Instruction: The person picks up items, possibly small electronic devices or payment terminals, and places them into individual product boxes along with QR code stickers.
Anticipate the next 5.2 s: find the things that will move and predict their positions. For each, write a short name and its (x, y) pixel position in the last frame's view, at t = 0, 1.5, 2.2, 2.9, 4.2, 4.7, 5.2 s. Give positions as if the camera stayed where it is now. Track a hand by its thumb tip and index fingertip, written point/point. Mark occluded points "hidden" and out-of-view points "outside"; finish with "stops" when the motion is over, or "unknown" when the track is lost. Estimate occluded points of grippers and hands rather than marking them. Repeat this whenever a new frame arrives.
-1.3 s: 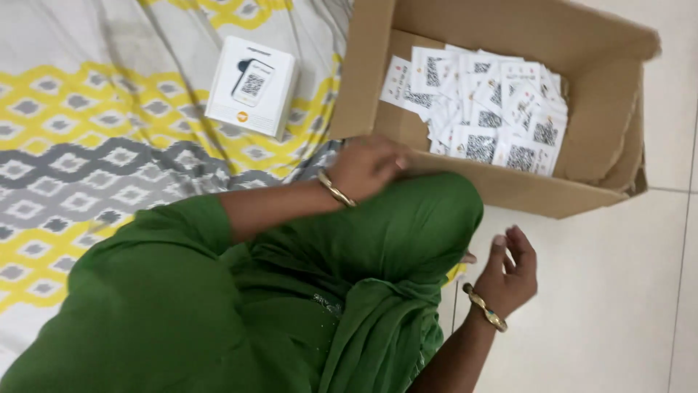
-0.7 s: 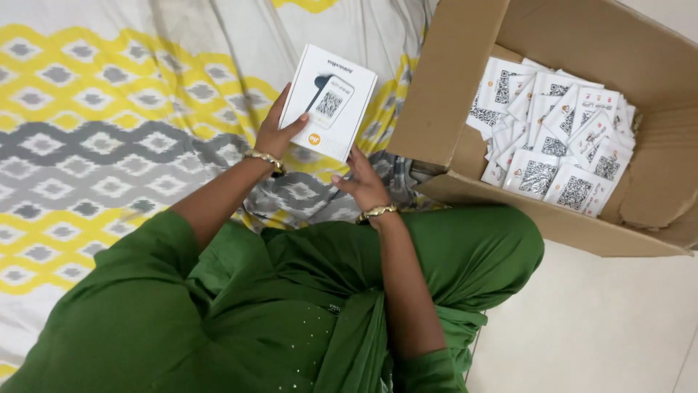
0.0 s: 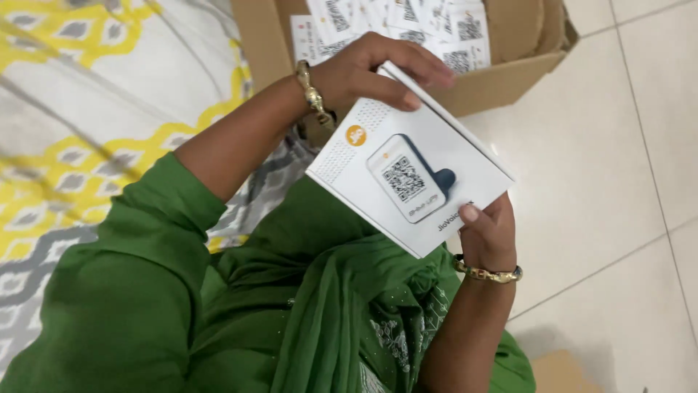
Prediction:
white Jio product box: (409, 162) (510, 223) (520, 232) (528, 236) (551, 222) (549, 224) (552, 218)
left hand: (411, 110)/(442, 85) (470, 214)/(481, 186) (479, 218)/(485, 201) (483, 236)/(499, 219) (471, 227)/(516, 201) (474, 227)/(508, 202) (483, 227)/(500, 213)
right hand: (468, 210)/(474, 161) (491, 252)/(464, 264) (511, 281)/(506, 279) (578, 238)/(592, 232) (488, 238)/(519, 215) (487, 238)/(519, 218) (489, 234)/(531, 213)

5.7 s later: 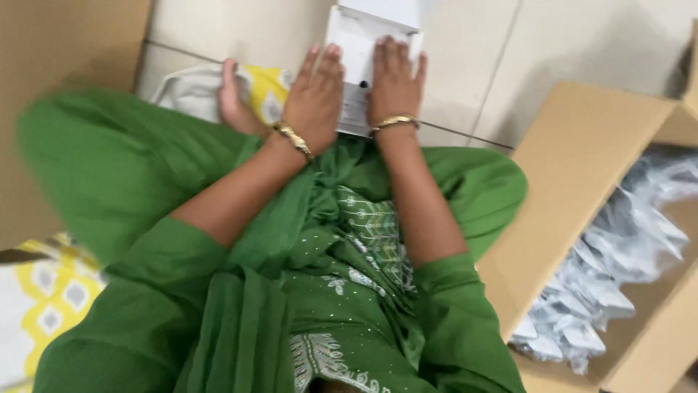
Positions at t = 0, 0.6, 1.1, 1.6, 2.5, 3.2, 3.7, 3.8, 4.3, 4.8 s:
white Jio product box: (369, 68) (406, 151) stops
plastic-wrapped QR payment device: hidden (626, 190) (538, 159) (576, 179) (515, 223) (494, 213) (385, 114) (382, 105) (377, 84) (385, 68)
left hand: (332, 101)/(336, 62) (509, 175)/(521, 168) (552, 186)/(564, 181) (647, 180)/(654, 119) (542, 188)/(555, 141) (484, 210)/(467, 197) (366, 95)/(342, 115) (366, 104)/(344, 109) (356, 111)/(353, 59) (368, 130)/(368, 76)
right hand: (373, 92)/(384, 38) (623, 222)/(625, 205) (566, 154)/(562, 191) (621, 194)/(639, 169) (573, 217)/(576, 209) (539, 221)/(526, 212) (422, 92)/(413, 126) (421, 80)/(411, 116) (403, 66)/(434, 55) (377, 93)/(398, 52)

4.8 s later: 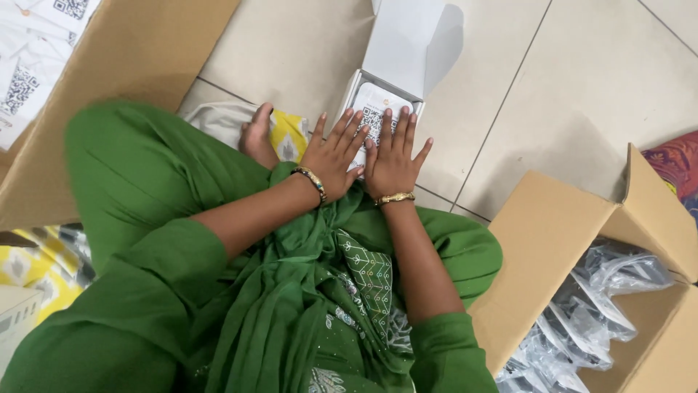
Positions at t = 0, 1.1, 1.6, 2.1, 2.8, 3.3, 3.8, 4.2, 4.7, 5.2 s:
white Jio product box: (382, 120) (382, 120) (382, 120) (382, 120) (382, 120) (399, 190) (389, 171) (384, 169) (385, 164) (391, 172)
plastic-wrapped QR payment device: (377, 123) (392, 169) (392, 169) hidden hidden hidden hidden hidden hidden hidden
white QR code sticker: hidden outside outside (368, 213) (394, 192) (398, 194) (383, 183) (383, 183) (381, 186) (390, 252)
left hand: (360, 171)/(364, 126) outside outside (330, 184)/(343, 167) (377, 224)/(385, 184) (381, 227)/(390, 188) (371, 161)/(357, 107) (352, 145)/(358, 96) (352, 146)/(361, 101) (361, 162)/(376, 104)
right hand: (370, 141)/(391, 111) (101, 14)/outside (152, 22)/outside (416, 212)/(437, 189) (426, 185)/(435, 184) (523, 138)/(486, 113) (467, 156)/(464, 130) (454, 193)/(454, 192) (369, 211)/(381, 175) (474, 182)/(492, 133)

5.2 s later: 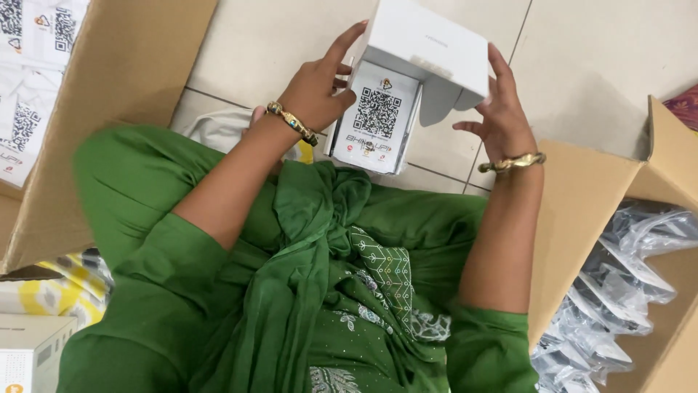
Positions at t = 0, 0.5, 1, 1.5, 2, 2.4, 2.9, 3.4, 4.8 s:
white Jio product box: (384, 104) (391, 106) (389, 112) (386, 106) (371, 117) (372, 101) (361, 103) (364, 106) (361, 116)
left hand: (350, 96)/(360, 21) (353, 115)/(364, 21) (344, 109)/(374, 41) (342, 108)/(360, 39) (318, 111)/(347, 82) (342, 122)/(332, 95) (333, 135)/(322, 144) (334, 142)/(320, 149) (316, 162)/(294, 95)
right hand: (474, 99)/(494, 48) (446, 154)/(468, 59) (422, 164)/(454, 81) (422, 153)/(447, 70) (412, 175)/(396, 118) (402, 158)/(400, 95) (369, 156)/(376, 148) (371, 168)/(381, 144) (365, 177)/(407, 137)

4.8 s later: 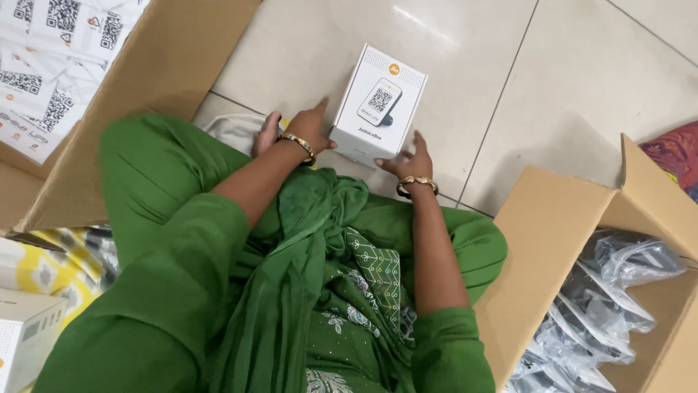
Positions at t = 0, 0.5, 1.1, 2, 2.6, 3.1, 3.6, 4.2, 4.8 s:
white Jio product box: (378, 107) (383, 90) (393, 83) (398, 98) (399, 94) (374, 90) (364, 120) outside outside
left hand: (334, 145)/(321, 82) (361, 109)/(343, 94) (371, 68)/(362, 59) unknown
right hand: (378, 163)/(418, 131) (398, 126)/(413, 121) (431, 85)/(427, 107) (453, 62)/(453, 70) (450, 58)/(451, 63) (398, 123)/(404, 92) (372, 151)/(411, 112) (447, 55)/(474, 17) (427, 77)/(437, 62)

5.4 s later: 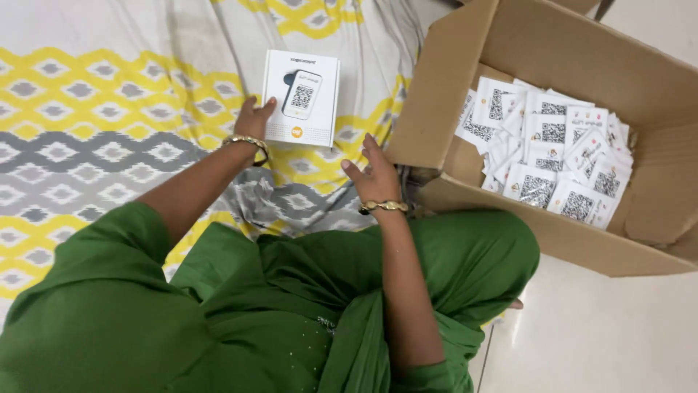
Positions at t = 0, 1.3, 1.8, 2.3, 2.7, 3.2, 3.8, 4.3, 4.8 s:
white Jio product box: (301, 98) outside outside outside outside outside outside outside (551, 385)
left hand: (273, 100)/(256, 98) outside/(687, 361) (522, 387)/(540, 357) (518, 389)/(542, 372) outside outside outside outside (509, 373)/(532, 361)
right hand: (346, 163)/(368, 136) outside outside outside outside outside outside outside (523, 383)/(537, 369)

